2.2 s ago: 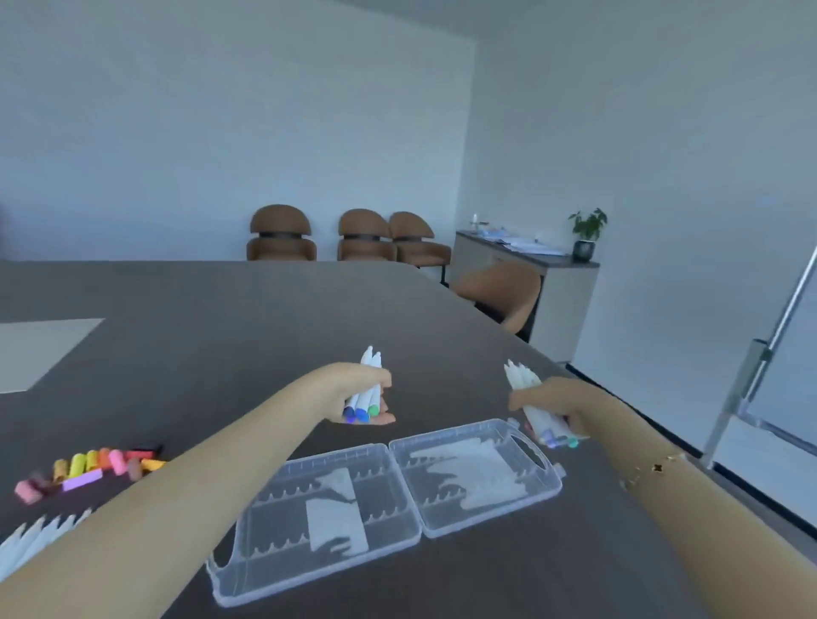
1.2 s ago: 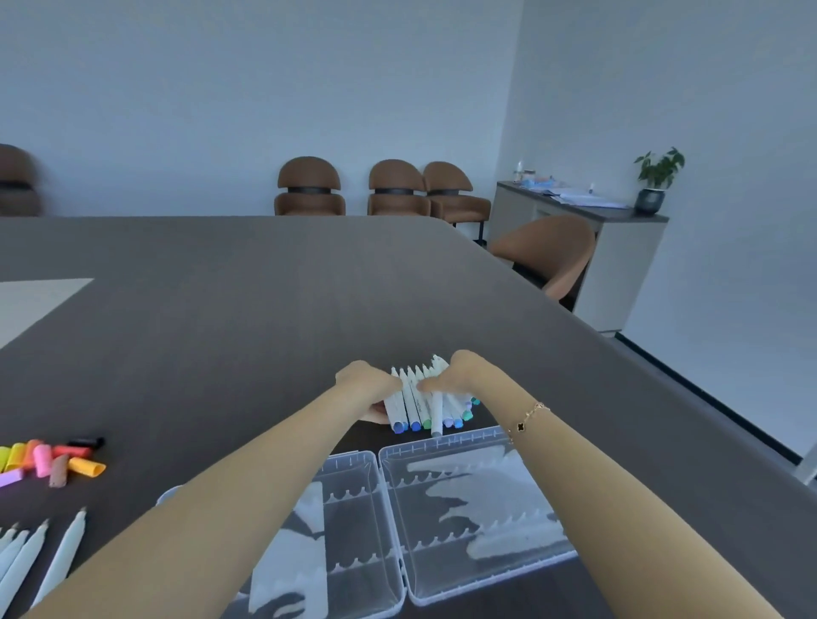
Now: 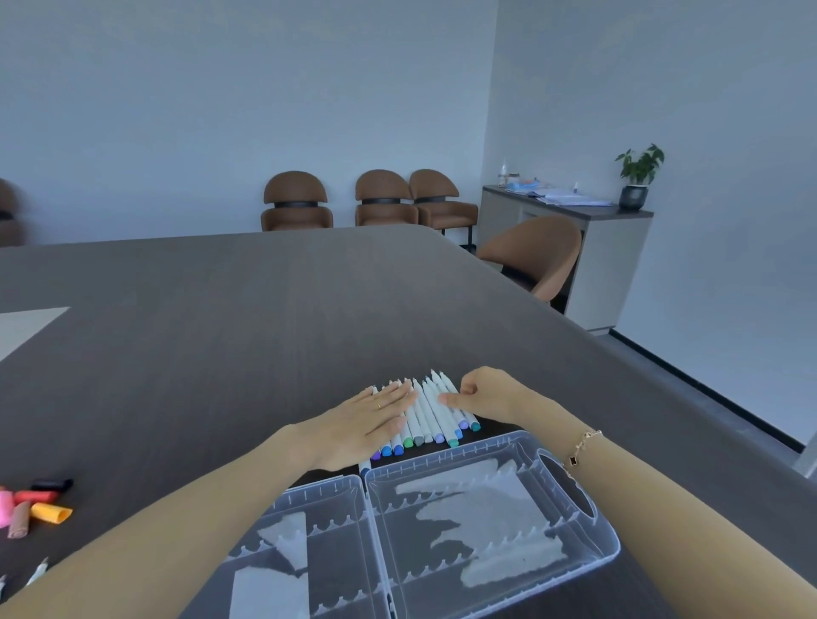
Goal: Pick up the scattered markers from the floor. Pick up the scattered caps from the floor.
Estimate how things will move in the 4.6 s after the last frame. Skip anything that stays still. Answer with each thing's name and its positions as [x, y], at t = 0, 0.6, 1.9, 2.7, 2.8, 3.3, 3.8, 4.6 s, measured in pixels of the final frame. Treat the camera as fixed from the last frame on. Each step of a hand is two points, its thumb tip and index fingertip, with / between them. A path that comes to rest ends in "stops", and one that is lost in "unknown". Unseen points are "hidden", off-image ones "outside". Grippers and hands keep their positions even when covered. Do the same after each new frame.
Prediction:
left hand: [405, 421]/[416, 386] [407, 412]/[423, 382] outside outside outside outside outside outside
right hand: [441, 392]/[470, 404] [487, 390]/[522, 418] outside outside outside outside outside outside

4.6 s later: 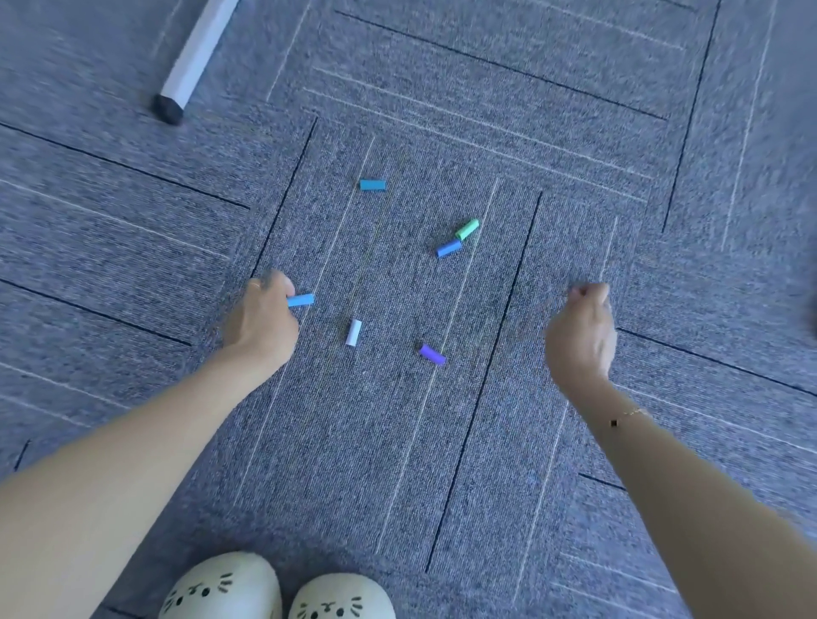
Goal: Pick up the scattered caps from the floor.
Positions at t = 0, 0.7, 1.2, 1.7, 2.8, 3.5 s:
sky blue cap: [301, 300] [313, 297] [316, 276] [332, 315] hidden hidden
pale blue cap: [354, 333] [354, 333] [354, 333] [354, 333] [343, 277] [342, 259]
purple cap: [433, 355] [433, 355] [433, 355] hidden [457, 254] [477, 272]
left hand: [276, 306]/[282, 291] [313, 300]/[296, 307] [315, 277]/[310, 283] [362, 306]/[321, 322] [360, 278]/[337, 311] [351, 264]/[353, 285]
right hand: [583, 303]/[583, 296] [574, 296]/[584, 268] [464, 304]/[465, 303] [403, 351]/[425, 336] [437, 255]/[456, 245] [461, 270]/[462, 270]

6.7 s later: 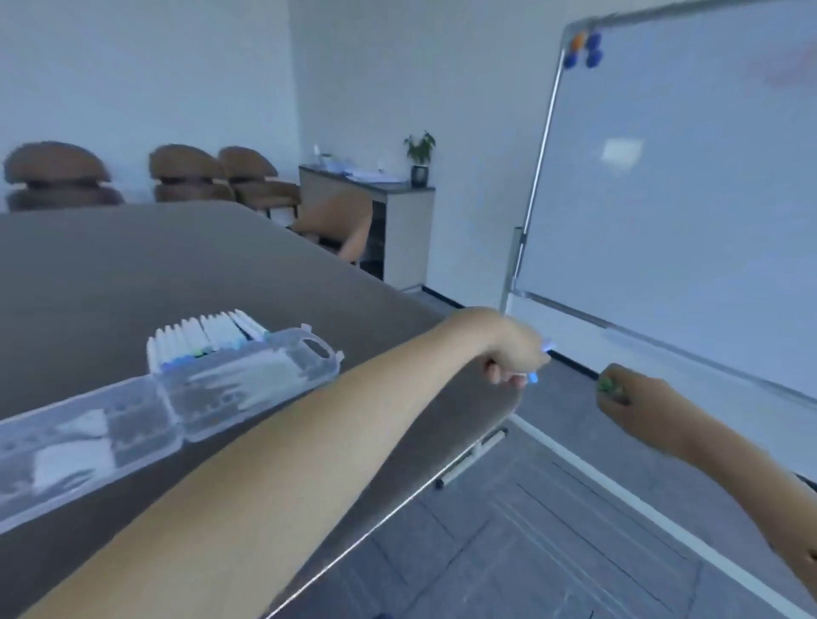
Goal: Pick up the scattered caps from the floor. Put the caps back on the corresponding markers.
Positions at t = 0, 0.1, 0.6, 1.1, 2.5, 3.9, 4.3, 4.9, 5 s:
sky blue cap: [532, 376] [437, 338] [108, 300] [150, 309] hidden hidden hidden hidden hidden
pale blue cap: [546, 346] [453, 306] [118, 272] [155, 289] hidden hidden hidden hidden hidden
gray cap: hidden [542, 345] [236, 277] [206, 296] hidden hidden hidden hidden hidden
light green cap: [605, 384] [529, 335] [221, 271] [195, 293] [182, 317] stops
left hand: [540, 355]/[545, 364] [445, 311]/[446, 325] [128, 278]/[102, 293] [164, 293]/[136, 297] outside/[24, 294] outside outside outside outside
right hand: [599, 394]/[604, 398] [523, 345]/[525, 349] [222, 277]/[225, 283] [198, 295]/[193, 300] [116, 283]/[103, 294] outside outside outside outside

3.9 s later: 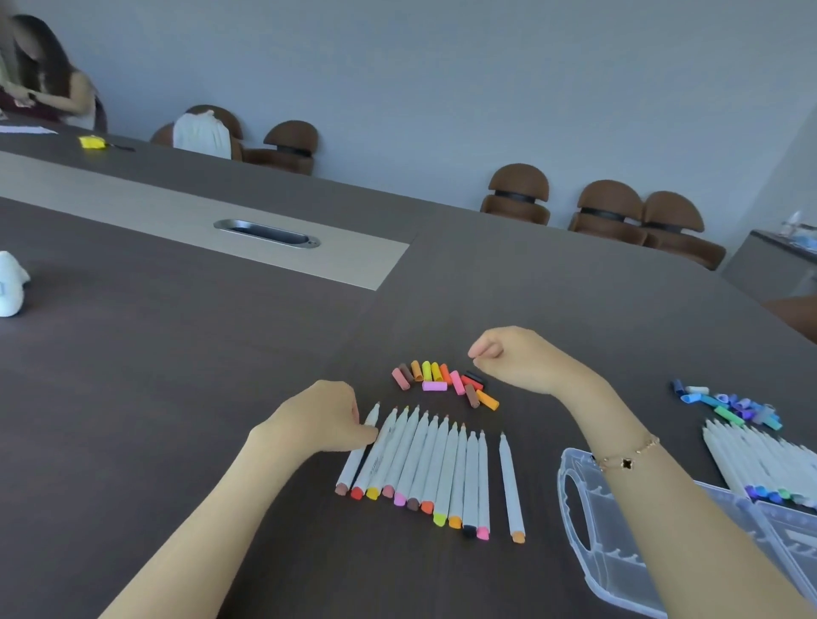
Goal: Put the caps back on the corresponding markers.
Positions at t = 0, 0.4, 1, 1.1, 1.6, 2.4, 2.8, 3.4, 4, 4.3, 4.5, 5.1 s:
white marker with light brown end: [357, 449] [360, 422] [376, 399] [375, 397] [373, 400] [375, 398] [377, 403] [379, 401] [373, 404] [374, 405] [372, 404] [363, 393]
dusty pink cap: [401, 379] [401, 379] [401, 379] [401, 379] [401, 379] [401, 379] [421, 368] [454, 349] [423, 359] [417, 359] [432, 344] [468, 384]
left hand: [366, 427]/[343, 428] [373, 398]/[352, 414] [384, 371]/[386, 390] [384, 369]/[386, 388] [382, 374]/[384, 395] [386, 374]/[387, 393] [386, 377]/[393, 395] [395, 380]/[400, 387] [393, 387]/[401, 386] [392, 387]/[398, 386] [391, 387]/[398, 385] [377, 375]/[382, 373]
right hand: [481, 355]/[470, 357] [472, 369]/[457, 366] [478, 362]/[467, 358] [482, 367]/[471, 360] [470, 387]/[460, 374] [447, 384]/[435, 369] [398, 376]/[394, 386] [454, 333]/[445, 331] [426, 346]/[418, 360] [421, 342]/[415, 353] [437, 329]/[432, 336] [475, 368]/[465, 382]

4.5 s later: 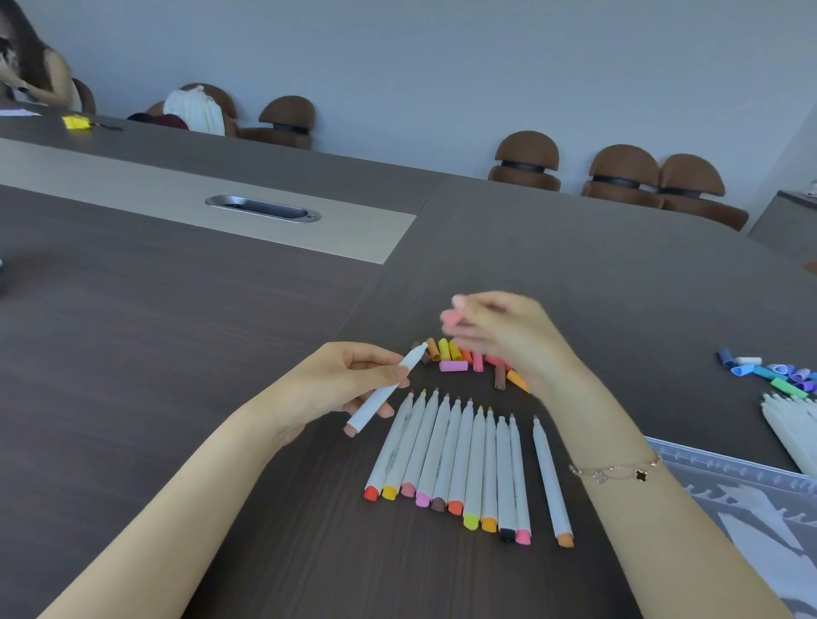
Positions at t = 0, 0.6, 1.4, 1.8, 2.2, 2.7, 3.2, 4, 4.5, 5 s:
white marker with light brown end: [386, 389] [375, 377] [373, 377] [374, 377] [377, 379] [387, 382] [389, 383] [378, 387] [364, 395] [388, 437]
dusty pink cap: [453, 316] [496, 362] [481, 367] stops
light brown cap: [500, 378] [500, 378] [500, 378] [500, 376] [475, 346] [440, 328] [421, 331] [407, 334] [391, 348] hidden
left hand: [407, 369]/[414, 366] [389, 355]/[395, 352] [389, 352]/[391, 350] [389, 353]/[392, 350] [393, 356]/[399, 354] [405, 363]/[413, 359] [407, 364]/[418, 369] [397, 367]/[404, 369] [383, 374]/[384, 384] [403, 397]/[385, 402]
right hand: [458, 299]/[451, 308] [500, 344]/[489, 360] [512, 342]/[496, 337] [488, 381]/[490, 369] [467, 343]/[464, 349] [450, 306]/[438, 315] [430, 315]/[413, 320] [417, 322]/[406, 323] [439, 297]/[431, 288] [484, 320]/[470, 314]

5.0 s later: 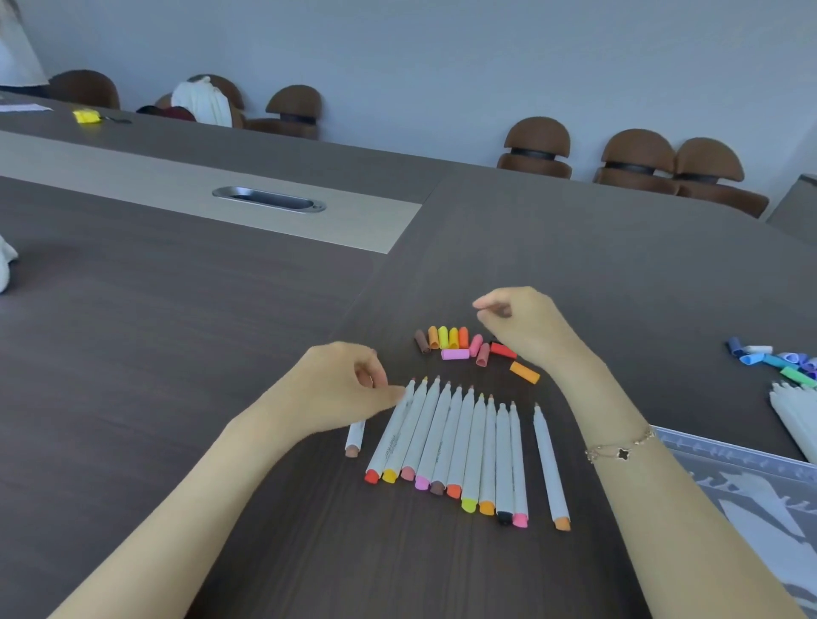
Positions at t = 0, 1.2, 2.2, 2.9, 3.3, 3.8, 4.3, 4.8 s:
white marker with red end: [391, 431] [398, 380] [383, 376] [377, 408] [373, 414] [368, 423] stops
red cap: [503, 350] [458, 313] [416, 328] [393, 358] stops
white marker with yellow end: [406, 430] [406, 430] [406, 430] [406, 430] [416, 424] [405, 381] [411, 371] [411, 375]
yellow cap: [453, 337] [453, 337] [453, 337] [453, 337] [453, 337] [443, 348] [440, 349] [451, 311]
left hand: [403, 383]/[386, 389] [410, 351]/[411, 374] [399, 348]/[404, 361] [398, 362]/[388, 369] [429, 408]/[409, 412] [418, 368]/[408, 386] [422, 357]/[415, 379] [423, 362]/[424, 381]
right hand: [486, 308]/[472, 303] [464, 307]/[448, 305] [417, 309]/[411, 314] [483, 326]/[473, 320] [457, 338]/[453, 325] [446, 338]/[448, 340] [445, 341]/[443, 352] [462, 305]/[448, 303]

